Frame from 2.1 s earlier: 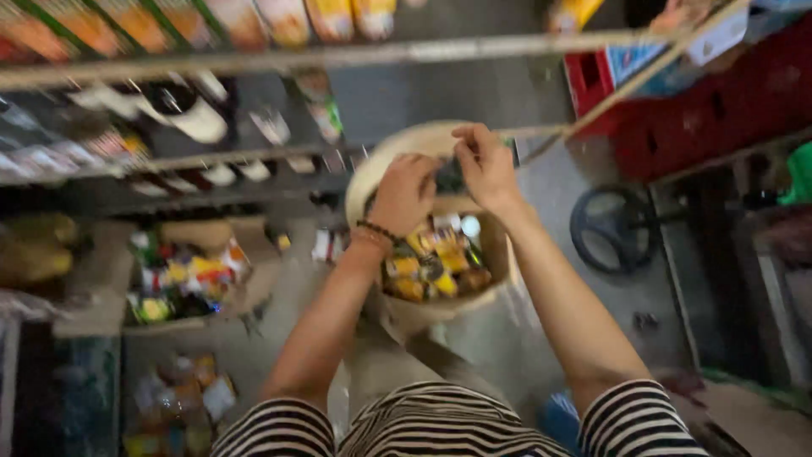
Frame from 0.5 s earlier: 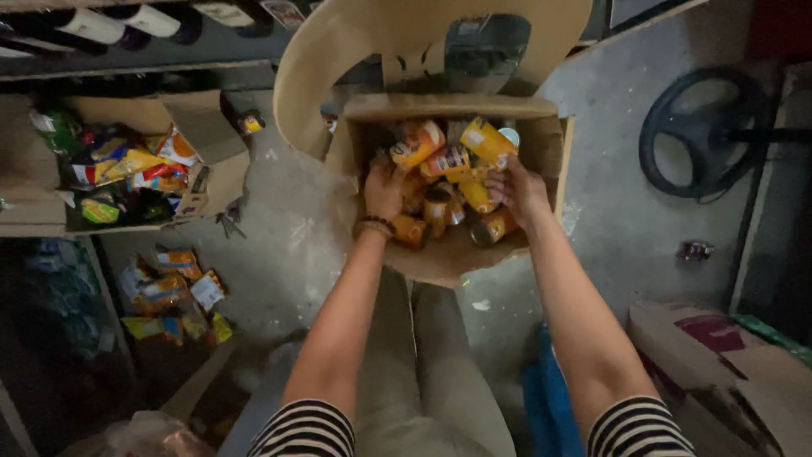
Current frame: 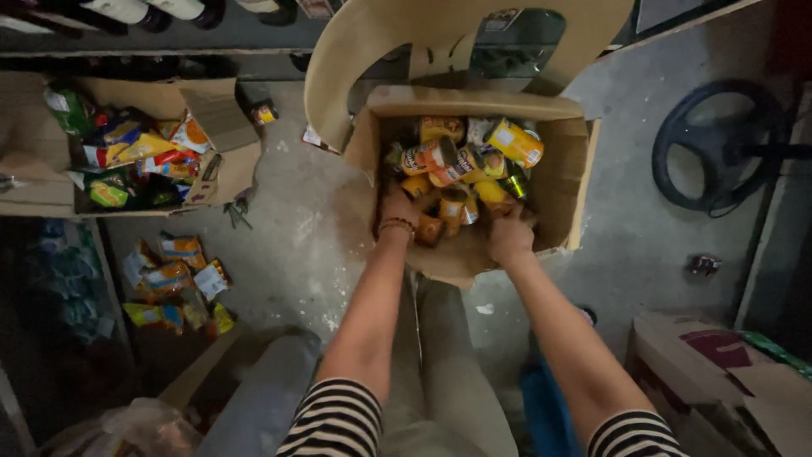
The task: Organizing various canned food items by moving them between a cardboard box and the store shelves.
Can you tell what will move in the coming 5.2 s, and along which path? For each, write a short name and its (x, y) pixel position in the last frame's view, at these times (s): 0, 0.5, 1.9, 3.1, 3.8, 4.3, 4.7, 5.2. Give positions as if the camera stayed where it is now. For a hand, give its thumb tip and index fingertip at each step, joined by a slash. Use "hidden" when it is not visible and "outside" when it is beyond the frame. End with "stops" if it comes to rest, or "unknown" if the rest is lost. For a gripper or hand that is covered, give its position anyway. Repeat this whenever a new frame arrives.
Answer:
yellow-orange food can: hidden (447, 200) (458, 206) (446, 209) (459, 231) (464, 170) hidden hidden
yellow-orange food can: hidden hidden hidden (501, 224) (504, 232) (550, 189) hidden hidden
left hand: (425, 194)/(399, 179) (477, 222)/(452, 209) (469, 225)/(447, 232) (451, 229)/(446, 203) (452, 260)/(472, 211) (463, 227)/(481, 131) unknown
right hand: (491, 233)/(496, 206) (487, 230)/(491, 195) (491, 205)/(483, 209) (512, 215)/(496, 210) (530, 225)/(496, 211) (597, 201)/(557, 130) unknown

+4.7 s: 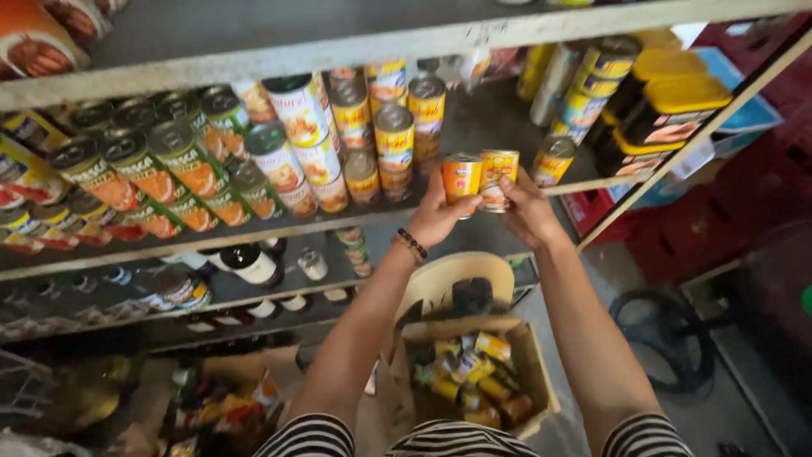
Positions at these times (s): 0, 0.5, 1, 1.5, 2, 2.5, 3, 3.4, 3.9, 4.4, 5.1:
yellow-orange food can: (462, 182) (454, 155) (450, 157) (448, 164) (456, 171) (463, 172) (454, 119) (352, 134) (349, 145) stops
yellow-orange food can: (499, 179) (487, 153) (481, 149) (480, 158) stops
left hand: (479, 196)/(463, 162) (472, 175)/(449, 141) (472, 176)/(441, 145) (470, 185)/(442, 150) (472, 184)/(452, 161) (457, 225)/(448, 195) (451, 224)/(443, 195) (447, 228)/(443, 196) stops
right hand: (505, 175)/(491, 159) (478, 164)/(482, 137) (476, 176)/(488, 123) (472, 185)/(481, 138) (475, 173)/(473, 162) (481, 178)/(477, 166) (497, 136)/(489, 130) (380, 139)/(376, 133) (369, 143)/(374, 139) (367, 141)/(362, 118) (516, 147)/(511, 134)

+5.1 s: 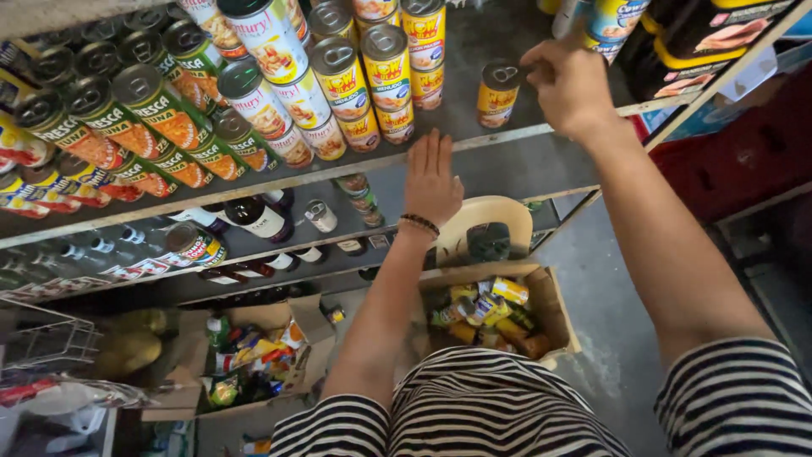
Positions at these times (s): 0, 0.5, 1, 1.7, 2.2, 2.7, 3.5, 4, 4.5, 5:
yellow-orange food can: (499, 93) (487, 103) (466, 48) (325, 4) (326, 4) (336, 7) outside stops
yellow-orange food can: (576, 86) (576, 86) (576, 86) (576, 86) (576, 86) (576, 86) (576, 86) (592, 70) (568, 47) outside
left hand: (453, 180)/(445, 138) (459, 188)/(438, 144) (444, 194)/(426, 152) (445, 206)/(420, 148) (442, 208)/(417, 149) (443, 211)/(418, 149) (450, 191)/(425, 138) (550, 104)/(545, 68) (522, 100)/(539, 40) (428, 87)/(398, 5)
right hand: (534, 76)/(528, 60) (505, 100)/(505, 90) (495, 49)/(506, 38) (346, 4)/outside outside (325, 6)/outside (491, 126)/(514, 92) (567, 101)/(603, 67) (568, 76)/(573, 39) (416, 40)/outside

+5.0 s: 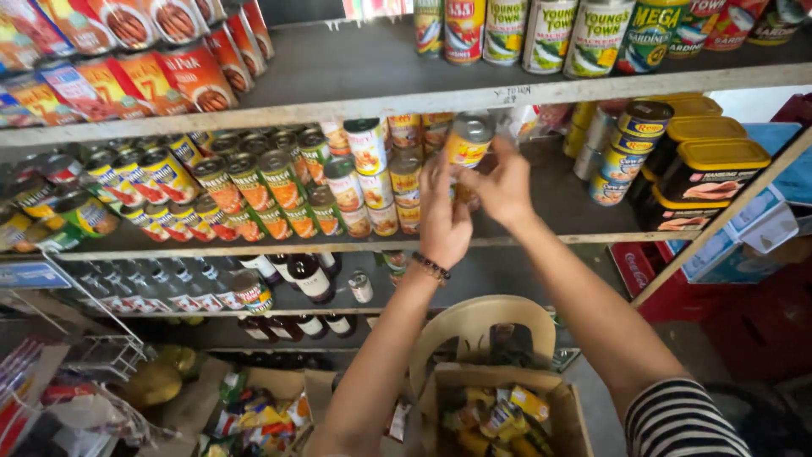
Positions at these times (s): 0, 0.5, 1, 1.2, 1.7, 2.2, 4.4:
yellow-orange food can: (467, 142) (403, 143) (405, 150) (397, 149) stops
yellow-orange food can: (470, 198) (470, 198) (470, 198) (470, 198) (470, 198) (464, 192) (466, 218)
left hand: (459, 198)/(445, 150) (397, 223)/(377, 178) (398, 226)/(394, 188) (401, 232)/(400, 199) (406, 248)/(395, 218) (415, 257)/(408, 241) (426, 268)/(411, 251)
right hand: (455, 169)/(469, 148) (388, 164)/(404, 139) (392, 170)/(408, 142) (457, 163)/(469, 148) (462, 217)/(491, 184) (450, 203)/(466, 181) (476, 136)/(492, 119)

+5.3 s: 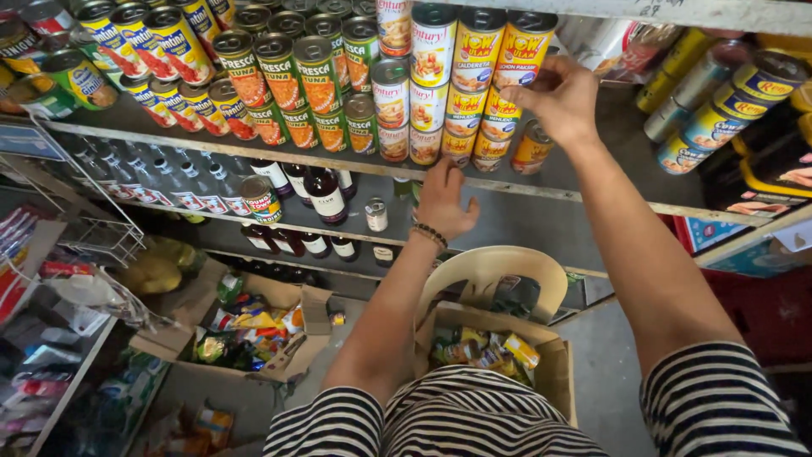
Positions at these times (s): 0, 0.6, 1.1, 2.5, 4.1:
yellow-orange food can: (533, 149) (536, 145) (540, 138) (550, 142) hidden
left hand: (473, 199)/(461, 178) (474, 196)/(463, 174) (504, 191)/(496, 167) (542, 174)/(529, 138) (511, 229)/(521, 196)
right hand: (505, 90)/(521, 67) (533, 143)/(550, 104) (521, 163)/(543, 136) (539, 159)/(564, 148) unknown

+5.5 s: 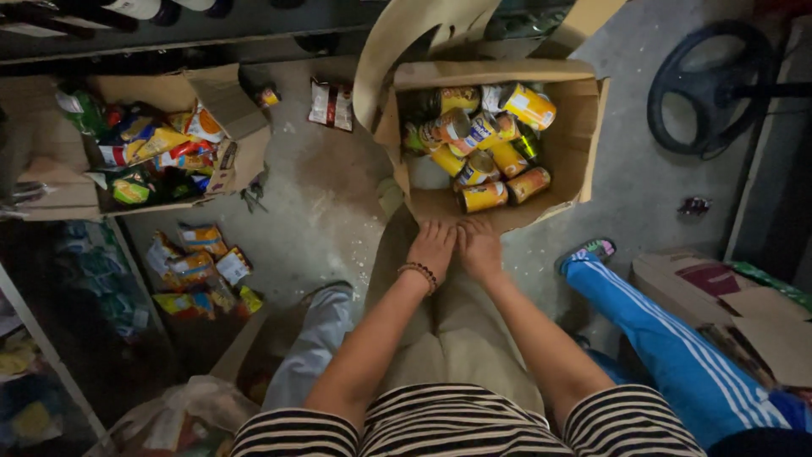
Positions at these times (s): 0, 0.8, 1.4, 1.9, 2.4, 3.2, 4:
left hand: (442, 255)/(452, 225) (440, 272)/(449, 237) (444, 266)/(452, 232) unknown
right hand: (460, 229)/(459, 223) (457, 241)/(461, 236) (459, 240)/(461, 241) (458, 239)/(461, 238) (457, 243)/(462, 242) (455, 244)/(458, 242) (456, 236)/(456, 228)

